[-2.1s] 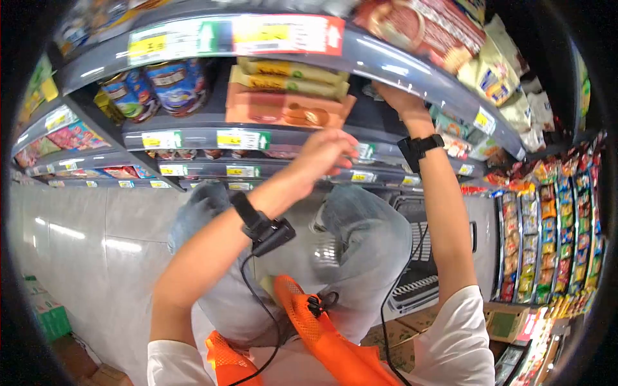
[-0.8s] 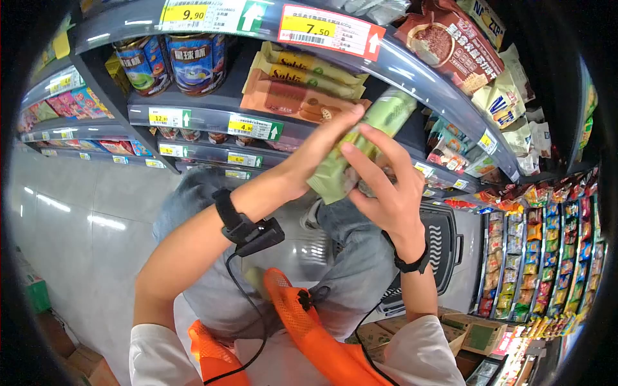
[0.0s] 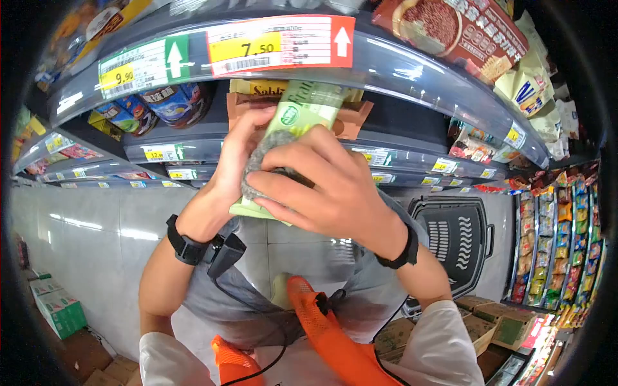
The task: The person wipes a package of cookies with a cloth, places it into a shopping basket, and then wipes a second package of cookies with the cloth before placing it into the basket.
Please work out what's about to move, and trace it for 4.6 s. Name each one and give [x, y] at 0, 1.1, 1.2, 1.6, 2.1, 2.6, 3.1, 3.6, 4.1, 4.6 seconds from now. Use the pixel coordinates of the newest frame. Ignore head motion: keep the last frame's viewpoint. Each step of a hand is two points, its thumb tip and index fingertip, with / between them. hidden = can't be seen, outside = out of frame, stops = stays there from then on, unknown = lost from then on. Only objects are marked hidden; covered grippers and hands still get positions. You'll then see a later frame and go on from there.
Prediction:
green Franzzi cookie package: [288, 147] [296, 153] [292, 159] [311, 169] [298, 172] [293, 165] [288, 163] [284, 167] [288, 169] [281, 161]
gray cloth: [275, 164] [272, 205] [302, 171] [269, 207] [305, 178] [339, 152] [363, 141] [358, 141] [367, 144] [318, 179]
left hand: [267, 106]/[300, 113] [275, 118]/[310, 128] [265, 121]/[309, 135] [292, 140]/[315, 147] [287, 129]/[317, 144] [279, 130]/[312, 142] [277, 127]/[309, 136] [272, 129]/[301, 135] [277, 129]/[307, 140] [270, 128]/[305, 138]
right hand: [277, 191]/[272, 178] [279, 222]/[260, 209] [301, 186]/[286, 170] [276, 236]/[259, 226] [320, 168]/[314, 149] [329, 150]/[327, 135] [344, 140]/[349, 125] [346, 141]/[345, 125] [359, 141]/[361, 127] [315, 179]/[312, 163]

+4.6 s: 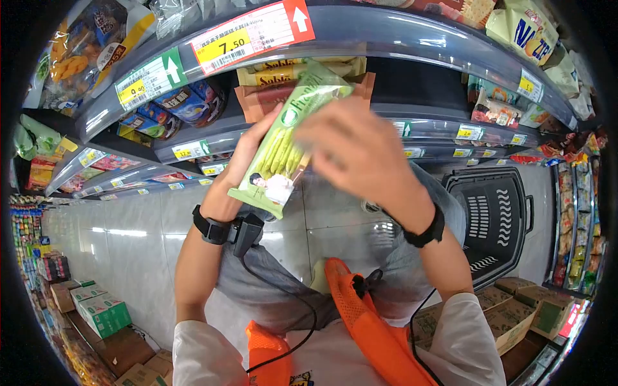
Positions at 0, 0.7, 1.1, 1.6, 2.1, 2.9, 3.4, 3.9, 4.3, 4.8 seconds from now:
green Franzzi cookie package: [289, 140] [303, 140] [294, 142] [305, 142] [305, 152] [296, 136] [298, 141] [292, 144] [307, 169] [308, 150]
gray cloth: [321, 150] [274, 182] [313, 149] [278, 188] [316, 150] [292, 171] [335, 126] [346, 127] [314, 141] [345, 136]
left hand: [274, 111]/[309, 116] [285, 102]/[318, 110] [275, 97]/[313, 110] [287, 108]/[318, 117] [291, 112]/[322, 125] [277, 109]/[309, 108] [281, 104]/[317, 113] [272, 109]/[309, 116] [296, 132]/[321, 146] [291, 120]/[331, 132]
right hand: [320, 151]/[311, 135] [281, 215]/[259, 209] [310, 174]/[304, 170] [289, 216]/[276, 209] [313, 164]/[309, 154] [294, 207]/[280, 195] [339, 147]/[339, 129] [345, 130]/[342, 113] [323, 156]/[316, 139] [342, 135]/[335, 108]

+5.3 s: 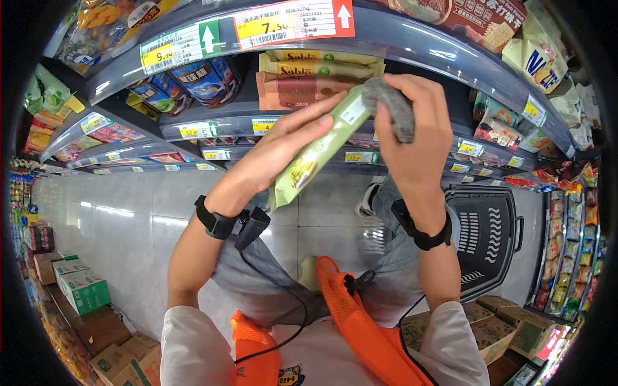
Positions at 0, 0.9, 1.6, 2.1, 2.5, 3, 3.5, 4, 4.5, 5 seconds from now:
green Franzzi cookie package: [323, 143] [317, 132] [325, 138] [330, 140] [329, 143] [323, 146] [321, 147] [317, 144] [320, 161] [319, 161]
gray cloth: [390, 106] [304, 183] [303, 191] [302, 197] [311, 189] [322, 180] [334, 171] [352, 154] [365, 140] [387, 118]
left hand: [331, 115]/[344, 100] [315, 100]/[321, 83] [322, 107]/[333, 112] [324, 108]/[346, 108] [320, 102]/[337, 112] [315, 103]/[337, 118] [315, 108]/[335, 120] [315, 106]/[335, 103] [333, 122]/[345, 125] [332, 123]/[343, 127]
right hand: [380, 111]/[377, 87] [311, 197]/[293, 189] [338, 160]/[333, 147] [311, 211]/[294, 201] [321, 187]/[306, 177] [317, 178]/[306, 165] [326, 169]/[319, 151] [346, 152]/[340, 135] [356, 141]/[354, 120] [377, 112]/[373, 97]

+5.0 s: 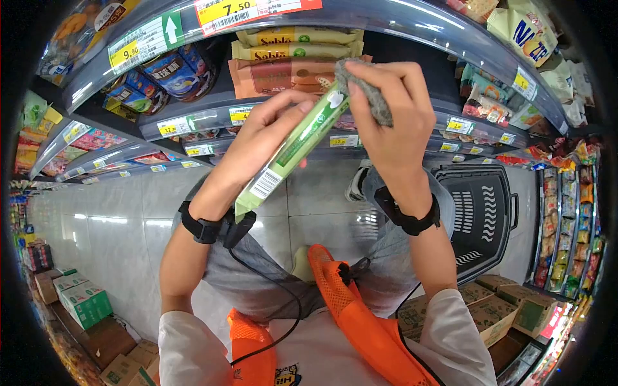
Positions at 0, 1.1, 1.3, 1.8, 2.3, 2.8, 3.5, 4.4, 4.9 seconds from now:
green Franzzi cookie package: [296, 145] [285, 130] [291, 137] [289, 138] [286, 125] [275, 121] [270, 124] [299, 136] [311, 117]
gray cloth: [365, 93] [315, 129] [334, 111] [358, 90] [287, 136] [271, 166] [294, 143] [350, 102] [367, 105]
left hand: [307, 103]/[320, 108] [282, 81]/[307, 81] [287, 87]/[312, 98] [288, 88]/[313, 110] [277, 78]/[309, 95] [267, 79]/[303, 91] [251, 75]/[297, 81] [273, 90]/[303, 94] [286, 90]/[315, 89]
right hand: [355, 88]/[349, 72] [307, 144]/[293, 125] [327, 116]/[324, 90] [352, 87]/[346, 64] [292, 167]/[270, 155] [274, 205]/[253, 193] [290, 183]/[274, 169] [354, 104]/[348, 85] [361, 99]/[365, 77]

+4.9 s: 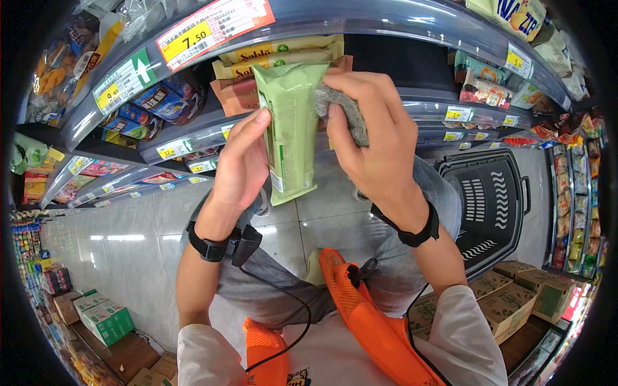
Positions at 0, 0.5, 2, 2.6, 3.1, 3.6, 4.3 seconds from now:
green Franzzi cookie package: [292, 130] [295, 140] [315, 158] [266, 145] [357, 165] [362, 173] [495, 186]
gray cloth: [343, 112] [341, 121] [366, 98] [370, 147] [370, 177] [395, 203] hidden
left hand: [261, 108]/[293, 100] [289, 140]/[301, 111] [317, 155]/[323, 132] [245, 133]/[251, 107] [337, 145]/[342, 118] [361, 172]/[356, 143] [403, 190]/[402, 190]
right hand: [337, 106]/[335, 84] [332, 116]/[329, 94] [357, 93]/[365, 77] [343, 124]/[356, 109] [358, 193]/[365, 174] [371, 224]/[403, 173] [488, 201]/[498, 187]

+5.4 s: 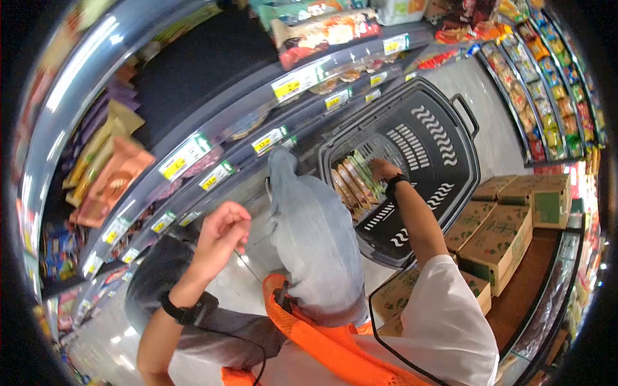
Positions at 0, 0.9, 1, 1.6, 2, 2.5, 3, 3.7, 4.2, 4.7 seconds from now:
green Franzzi cookie package: hidden hidden hidden hidden [177, 56] [121, 176] [99, 240] [104, 241] [110, 244] [107, 252]
gray cloth: hidden [197, 97] [191, 70] [199, 65] [205, 61] [134, 175] [110, 207] [87, 248] [85, 220] [86, 209]
left hand: [247, 224]/[247, 220] [118, 239]/[120, 234] [137, 244]/[142, 241] [131, 234]/[139, 232] [139, 230]/[147, 228] [133, 228]/[161, 221] [82, 233]/[103, 218] [84, 251]/[106, 211] [87, 241]/[107, 212] [84, 241]/[107, 226]
right hand: [374, 176]/[368, 163] [171, 98]/[163, 83] [166, 72]/[163, 49] [187, 47]/[152, 31] [162, 77]/[179, 33] [139, 185]/[106, 154] [116, 267]/[82, 267] [89, 249]/[74, 240] [96, 231]/[76, 227] [97, 215]/[68, 204]

